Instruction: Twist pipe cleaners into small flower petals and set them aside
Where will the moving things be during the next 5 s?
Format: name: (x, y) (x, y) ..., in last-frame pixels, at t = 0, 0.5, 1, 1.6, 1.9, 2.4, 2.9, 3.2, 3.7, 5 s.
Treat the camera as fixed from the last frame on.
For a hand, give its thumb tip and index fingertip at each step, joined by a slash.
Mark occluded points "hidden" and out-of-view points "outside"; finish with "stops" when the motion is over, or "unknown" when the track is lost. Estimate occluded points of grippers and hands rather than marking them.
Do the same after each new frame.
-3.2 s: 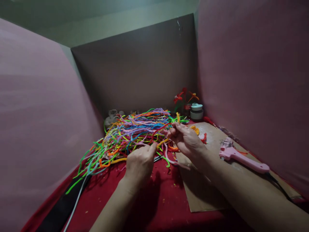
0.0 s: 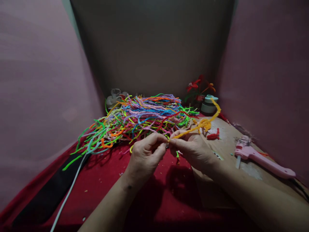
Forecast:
yellow-orange pipe cleaner: (188, 132) (193, 122) (195, 121) (203, 119) (207, 123) (215, 128) (213, 126) (201, 123) (198, 122) (192, 122)
scissors with red and yellow handles: (165, 147) (165, 147) (152, 150) (157, 142) (161, 143) (159, 142) (160, 142) (161, 141) (160, 140) hidden
left hand: (165, 145)/(168, 145) (153, 142)/(155, 145) (148, 152)/(148, 148) (152, 151)/(155, 144) (156, 152)/(163, 139) (154, 151)/(161, 140) (156, 151)/(162, 140) (156, 150)/(163, 140) (152, 149)/(160, 138) unknown
right hand: (170, 141)/(171, 144) (180, 127)/(181, 129) (182, 125)/(183, 125) (185, 121)/(184, 122) (181, 124)/(181, 125) (179, 127)/(178, 127) (180, 126)/(179, 127) (179, 127)/(179, 128) (179, 127)/(178, 129) (182, 127)/(182, 126)

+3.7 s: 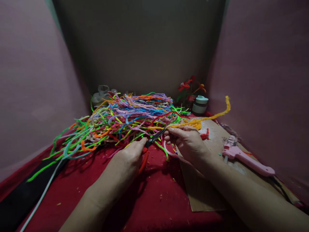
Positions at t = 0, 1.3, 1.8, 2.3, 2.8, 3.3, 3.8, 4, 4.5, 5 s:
yellow-orange pipe cleaner: (188, 123) (183, 123) (179, 131) (169, 126) (167, 134) (161, 134) (153, 126) (150, 125) (153, 135) (162, 135)
scissors with red and yellow handles: (148, 143) hidden (143, 151) stops
right hand: (169, 129)/(168, 131) (172, 128)/(172, 128) (167, 135)/(167, 134) (172, 124)/(172, 125) (166, 132)/(166, 134) (168, 131)/(167, 133) (180, 117)/(184, 119) (183, 115)/(187, 116) (169, 132)/(165, 125) (165, 137)/(163, 137)

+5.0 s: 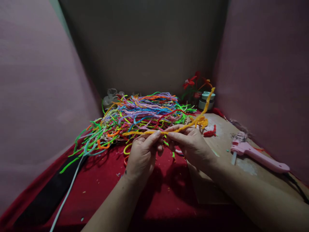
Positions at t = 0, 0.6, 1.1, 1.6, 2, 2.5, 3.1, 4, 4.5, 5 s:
yellow-orange pipe cleaner: (167, 133) (166, 135) (156, 128) (154, 127) (156, 132) (151, 126) (150, 131) (165, 135) (164, 134) (156, 129)
left hand: (161, 133)/(162, 135) (164, 134)/(164, 139) (143, 126)/(141, 128) (136, 126)/(142, 122) (126, 125)/(133, 119) (114, 123)/(121, 117) (119, 121)/(126, 117) (165, 133)/(166, 133) (164, 133)/(165, 131) (170, 136)/(170, 135)
right hand: (170, 134)/(168, 135) (169, 133)/(169, 137) (183, 116)/(181, 119) (185, 114)/(185, 115) (181, 119)/(180, 119) (183, 117)/(180, 116) (188, 114)/(187, 115) (173, 127)/(169, 126) (167, 135)/(162, 134) (165, 141)/(166, 151)

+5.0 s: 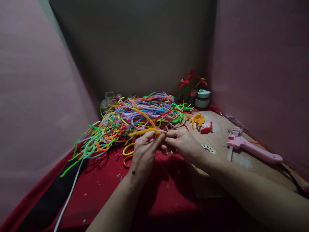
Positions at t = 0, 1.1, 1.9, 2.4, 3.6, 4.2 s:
yellow-orange pipe cleaner: (153, 129) (148, 127) (145, 130) (151, 131) (155, 121) (154, 119)
left hand: (166, 135)/(166, 134) (160, 134)/(158, 140) (155, 129)/(148, 139) (162, 132)/(157, 141) (165, 127)/(157, 135) (162, 125)/(158, 135)
right hand: (161, 140)/(163, 149) (157, 142)/(160, 148) (156, 149)/(159, 150) (159, 143)/(157, 149) (160, 133)/(163, 140) (159, 136)/(164, 142)

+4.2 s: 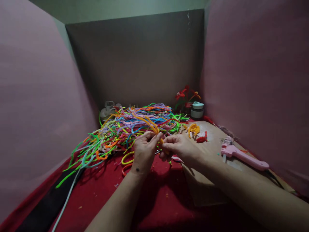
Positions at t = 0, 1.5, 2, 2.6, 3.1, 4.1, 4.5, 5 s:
yellow-orange pipe cleaner: (154, 128) (163, 129) (159, 128) (161, 132) (163, 133) (159, 137) (160, 133) (160, 137)
left hand: (162, 134)/(158, 143) (144, 130)/(144, 132) (164, 135)/(162, 136) (163, 139)/(166, 139) (160, 140)/(162, 142) (154, 139)/(156, 143) (159, 137)/(158, 135) (162, 142)/(161, 146)
right hand: (159, 144)/(163, 150) (164, 136)/(164, 136) (163, 138)/(165, 143) (164, 140)/(166, 144) (163, 144)/(167, 146) (162, 142)/(164, 147) (164, 137)/(166, 142) (163, 145)/(165, 149)

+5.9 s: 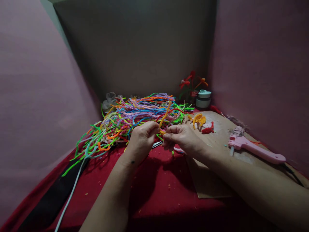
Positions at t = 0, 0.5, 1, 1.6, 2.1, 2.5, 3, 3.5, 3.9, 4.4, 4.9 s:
yellow-orange pipe cleaner: (161, 129) (165, 126) (164, 140) (164, 144) (165, 146) (166, 136) (169, 130) (169, 130) (171, 129) (171, 127) (169, 126)
left hand: (159, 131)/(159, 134) (158, 134)/(159, 139) (162, 134)/(162, 140) (162, 131)/(162, 137) (163, 133)/(164, 137) (167, 130)/(167, 135) (173, 136)/(170, 145) (172, 137)/(173, 140) (176, 134)/(176, 139) (170, 128)/(170, 139) (170, 129)/(169, 138)
right hand: (162, 136)/(165, 140) (165, 135)/(160, 134) (165, 141)/(165, 145) (161, 138)/(162, 144) (160, 141)/(165, 146) (164, 130)/(166, 135) (169, 124)/(169, 128) (171, 120)/(169, 127) (172, 120)/(172, 127) (172, 119)/(169, 126) (170, 121)/(169, 126)

